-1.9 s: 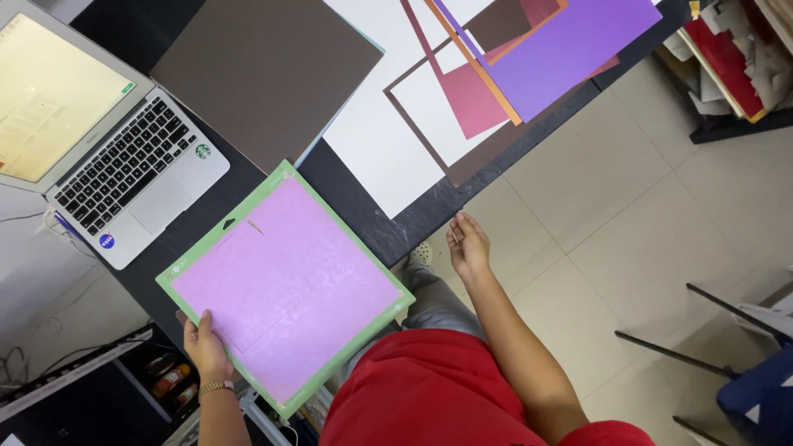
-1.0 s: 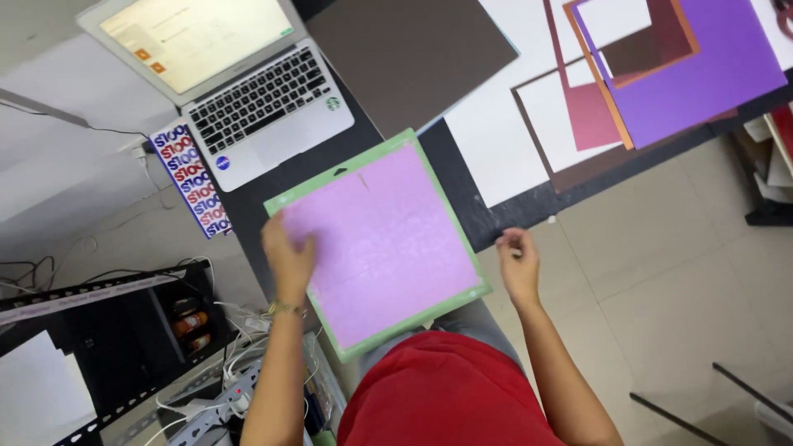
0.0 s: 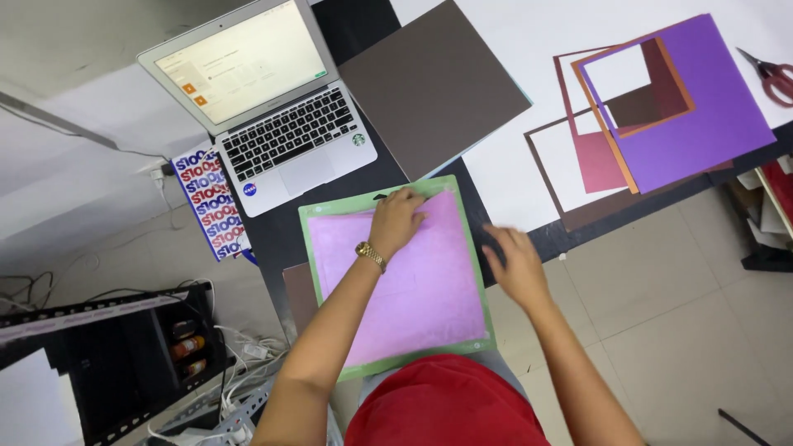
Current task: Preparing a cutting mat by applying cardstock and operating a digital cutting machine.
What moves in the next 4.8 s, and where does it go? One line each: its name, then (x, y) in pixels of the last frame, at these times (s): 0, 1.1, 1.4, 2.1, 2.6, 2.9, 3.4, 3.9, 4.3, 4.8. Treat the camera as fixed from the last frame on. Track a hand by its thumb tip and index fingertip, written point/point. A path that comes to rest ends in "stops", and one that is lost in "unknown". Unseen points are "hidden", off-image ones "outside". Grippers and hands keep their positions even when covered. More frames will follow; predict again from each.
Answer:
green cutting mat: (396, 278) (383, 288) (386, 291) (386, 279) (397, 272) (405, 272) (410, 267) (395, 274) (392, 277) (388, 273)
large pink cardstock sheet with square cutout: (399, 280) (389, 295) (392, 299) (389, 288) (400, 280) (408, 275) (412, 269) (398, 276) stops
small pink cardstock square: (359, 256) (342, 281) (346, 285) (345, 274) (361, 262) (364, 256) (377, 254) (363, 258) (360, 258) (357, 255)
small crumpled tape scrap: (563, 256) (563, 256) (563, 256) (563, 256) (563, 256) (572, 251) (571, 257) (553, 260) (552, 285) hidden
small tape scrap: (447, 187) (473, 209) (465, 217) (511, 211) (565, 254) (565, 253) (577, 254) (553, 260) (553, 285) hidden
left hand: (424, 215)/(425, 204) (443, 240)/(455, 224) (448, 245)/(458, 234) (437, 240)/(447, 226) (431, 240)/(431, 229) (430, 237)/(431, 202) (508, 281)/(511, 259) (425, 329)/(427, 314) (411, 322)/(411, 306) (462, 340)/(478, 310)
right hand: (485, 249)/(483, 228) (478, 211)/(463, 203) (485, 220)/(467, 221) (519, 219)/(510, 215) (572, 253)/(574, 255) (573, 251)/(574, 251) (586, 257)/(589, 257) (555, 258)/(560, 262) (553, 285)/(552, 276) (478, 342)/(479, 338)

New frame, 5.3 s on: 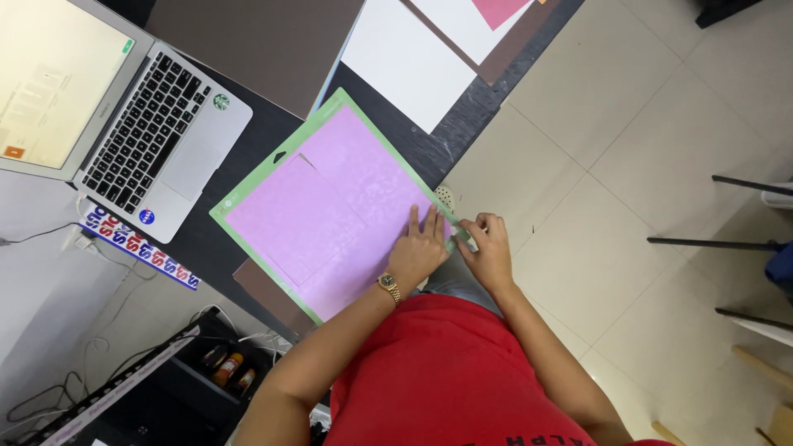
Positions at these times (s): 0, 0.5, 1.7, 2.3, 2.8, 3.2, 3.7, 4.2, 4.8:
green cutting mat: (332, 216) (336, 218) (353, 206) (351, 196) (360, 185) (360, 173) (360, 173) hidden hidden
large pink cardstock sheet with square cutout: (335, 217) (338, 219) (354, 205) (352, 196) (361, 185) (360, 177) (360, 177) hidden hidden
small pink cardstock square: (289, 216) (291, 218) (289, 220) (272, 236) (282, 222) (273, 226) hidden hidden hidden
left hand: (444, 241)/(440, 212) (442, 243)/(441, 213) (350, 339)/(344, 331) (356, 343)/(353, 327) (353, 331)/(352, 320) (340, 332)/(327, 312) (570, 369)/(574, 367) outside outside
right hand: (460, 236)/(461, 224) (463, 233)/(459, 234) (379, 280)/(372, 287) (336, 338)/(335, 336) (338, 313)/(336, 317) (349, 301)/(345, 303) (555, 345)/(564, 345) outside outside

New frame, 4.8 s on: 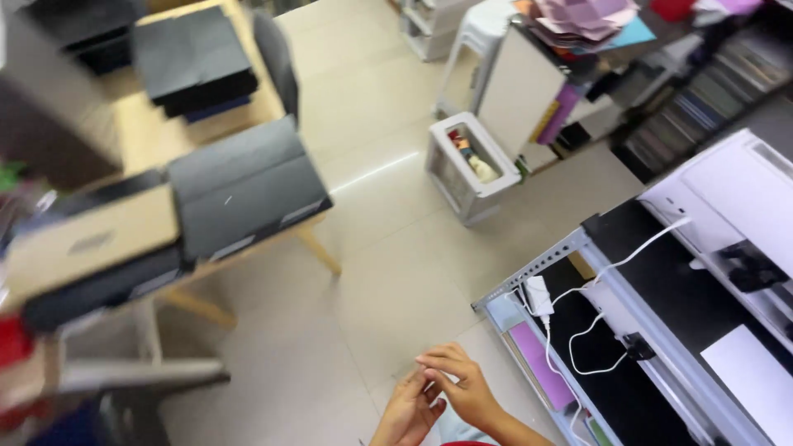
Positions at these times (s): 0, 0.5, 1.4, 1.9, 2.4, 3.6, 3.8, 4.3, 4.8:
white strip of masking tape: hidden hidden hidden hidden hidden outside outside (640, 71) (566, 115)
left hand: (427, 370)/(429, 367) (428, 199)/(443, 204) (526, 84)/(527, 84) (647, 58)/(651, 63) (683, 20)/(684, 26) (701, 26)/(693, 30) (703, 22)/(693, 29) (660, 81)/(645, 90) (591, 115)/(577, 121)
right hand: (426, 372)/(416, 361) (468, 150)/(475, 159) (591, 183)/(587, 192) (701, 106)/(694, 109) outside outside outside (649, 67)/(635, 77) (566, 122)/(550, 138)

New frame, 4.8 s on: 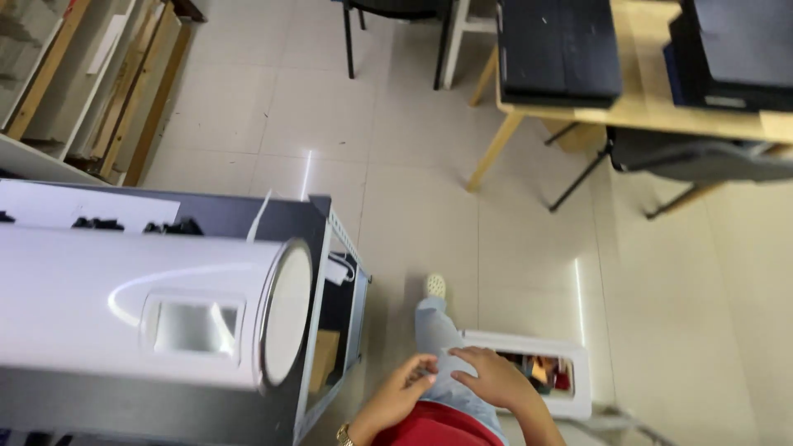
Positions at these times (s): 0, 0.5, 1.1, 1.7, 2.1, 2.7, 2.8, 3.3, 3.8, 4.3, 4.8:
white strip of masking tape: (448, 331) (430, 120) (247, 11) outside outside outside outside outside stops
left hand: (433, 377)/(439, 363) (433, 120)/(433, 112) outside outside outside outside outside outside outside stops
right hand: (453, 375)/(448, 352) (449, 123)/(431, 122) (275, 25)/(269, 30) outside outside outside outside outside outside outside outside

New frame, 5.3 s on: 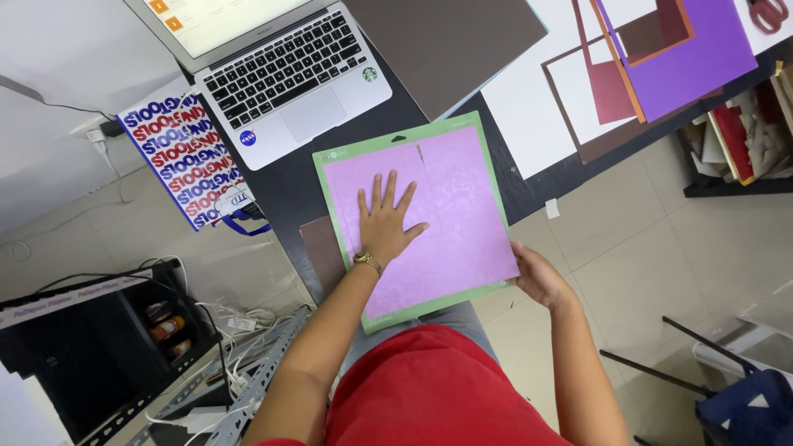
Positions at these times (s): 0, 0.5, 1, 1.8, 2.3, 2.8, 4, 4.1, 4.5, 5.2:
green cutting mat: (415, 221) (419, 221) (414, 231) (414, 231) (414, 231) (414, 231) (420, 216) (423, 218) (427, 216) (450, 209)
large pink cardstock sheet with square cutout: (428, 228) (428, 226) (442, 234) (433, 242) (441, 197) (601, 123) (663, 50) stops
small pink cardstock square: (380, 201) (382, 202) (381, 201) (381, 201) (381, 201) (381, 201) (389, 197) (392, 195) (397, 195) (491, 206)
left hand: (430, 225)/(415, 183) (428, 225)/(414, 183) (427, 225)/(414, 182) (310, 219)/(315, 208) (332, 259)/(329, 225) (540, 192)/(534, 171) (368, 242)/(332, 235) (368, 233)/(333, 224) (354, 194)/(352, 191) (395, 197)/(399, 208)
right hand: (515, 240)/(495, 241) (509, 152)/(468, 170) (500, 159)/(459, 190) (498, 310)/(482, 280) (531, 268)/(516, 245) (652, 168)/(654, 153) (578, 158)/(597, 136) (529, 191)/(536, 166) (437, 247)/(439, 211) (486, 236)/(489, 240)

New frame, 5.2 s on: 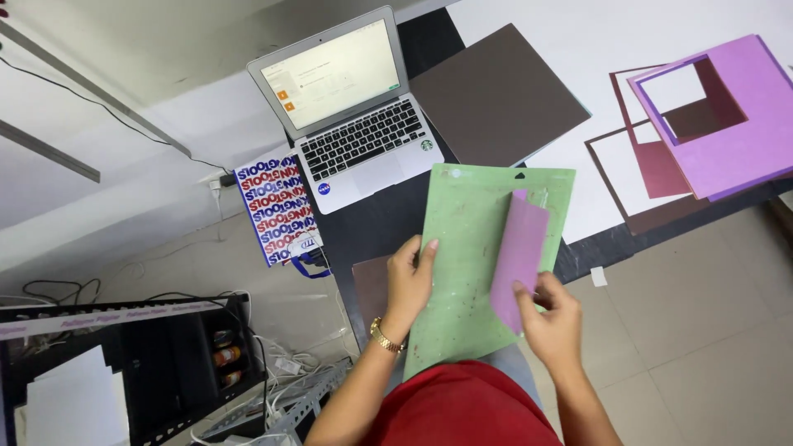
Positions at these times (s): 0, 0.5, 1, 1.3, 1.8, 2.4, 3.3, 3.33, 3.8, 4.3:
green cutting mat: (486, 264) (475, 261) (530, 147) (528, 169) stops
small pink cardstock square: (520, 260) (619, 239) (696, 214) (703, 219) (650, 213) (619, 247) (393, 300) (392, 299) (370, 308) (391, 317)
stack of cardstock squares with brown top: (372, 295) (372, 295) (372, 295) (372, 295) (372, 295) (372, 295) (372, 295) (372, 295) (401, 270) (389, 308)
left hand: (431, 244)/(434, 255) (421, 231)/(413, 254) (432, 130)/(441, 132) (476, 139)/(447, 117) (549, 248)/(551, 258) (592, 334)/(588, 339) (345, 326)/(329, 321) (348, 323)/(329, 317) (353, 315)/(342, 307) (367, 319)/(368, 314)
right hand: (514, 288)/(517, 292) (660, 278)/(664, 285) (743, 276)/(745, 266) (739, 284)/(748, 276) (692, 261)/(702, 255) (636, 317)/(647, 312) (413, 343)/(405, 333) (411, 343)/(404, 327) (394, 330)/(397, 288) (418, 299)/(416, 294)

